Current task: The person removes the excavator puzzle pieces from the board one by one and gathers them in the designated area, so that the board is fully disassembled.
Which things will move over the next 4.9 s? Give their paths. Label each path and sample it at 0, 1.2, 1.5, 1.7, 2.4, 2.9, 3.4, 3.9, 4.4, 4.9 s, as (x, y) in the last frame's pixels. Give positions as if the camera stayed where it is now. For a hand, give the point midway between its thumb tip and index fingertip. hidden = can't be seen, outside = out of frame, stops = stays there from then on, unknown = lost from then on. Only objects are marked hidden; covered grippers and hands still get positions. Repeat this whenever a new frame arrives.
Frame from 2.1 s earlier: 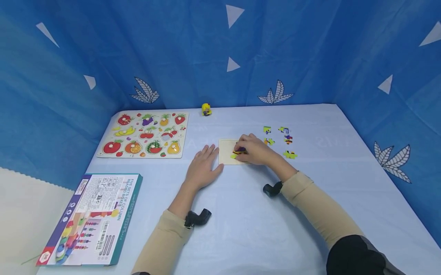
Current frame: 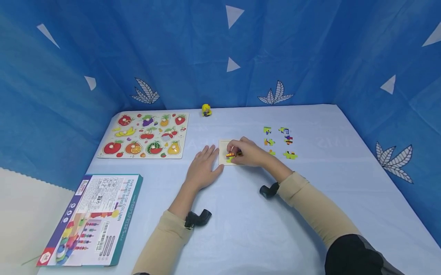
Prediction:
green puzzle piece with red and orange stripes: (230, 156) (307, 153) (313, 154) (312, 154) stops
right hand: (230, 157) (308, 151) (315, 153) (315, 153) (312, 155) (309, 151) (268, 147) (238, 152) stops

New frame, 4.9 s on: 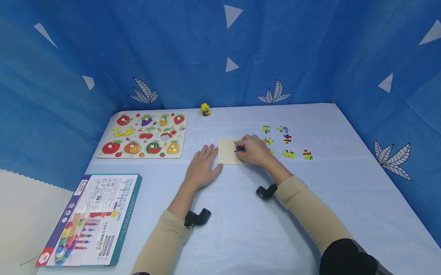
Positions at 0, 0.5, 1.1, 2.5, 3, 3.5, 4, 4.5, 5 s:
green puzzle piece with purple marking: (239, 144) (239, 144) (239, 144) (239, 144) (239, 144) (236, 147) (236, 148) (234, 150) (233, 151)

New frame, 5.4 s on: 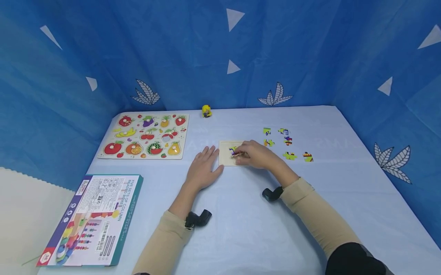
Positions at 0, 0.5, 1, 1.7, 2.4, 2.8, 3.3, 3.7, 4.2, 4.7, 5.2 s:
purple and red puzzle piece: (237, 155) (237, 155) (238, 156) (239, 153) (241, 156) (245, 154) (283, 141) (304, 141) stops
right hand: (234, 158) (235, 158) (236, 160) (236, 155) (239, 159) (244, 158) (282, 142) (304, 142) stops

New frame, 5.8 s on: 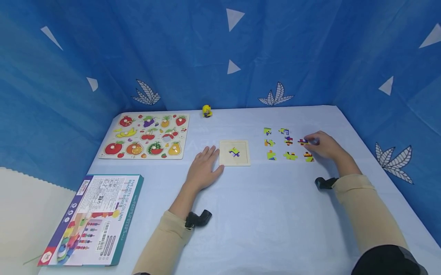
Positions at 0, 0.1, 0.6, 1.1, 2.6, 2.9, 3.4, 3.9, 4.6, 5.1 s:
green puzzle piece with purple marking: (235, 152) (235, 152) (235, 152) (235, 152) (237, 150) (248, 143) (280, 129) (300, 125) (298, 129) (298, 129)
right hand: (306, 142) (306, 141) (284, 135) (246, 145) (236, 153) (246, 146) (279, 129) (300, 125) (299, 129) (300, 130)

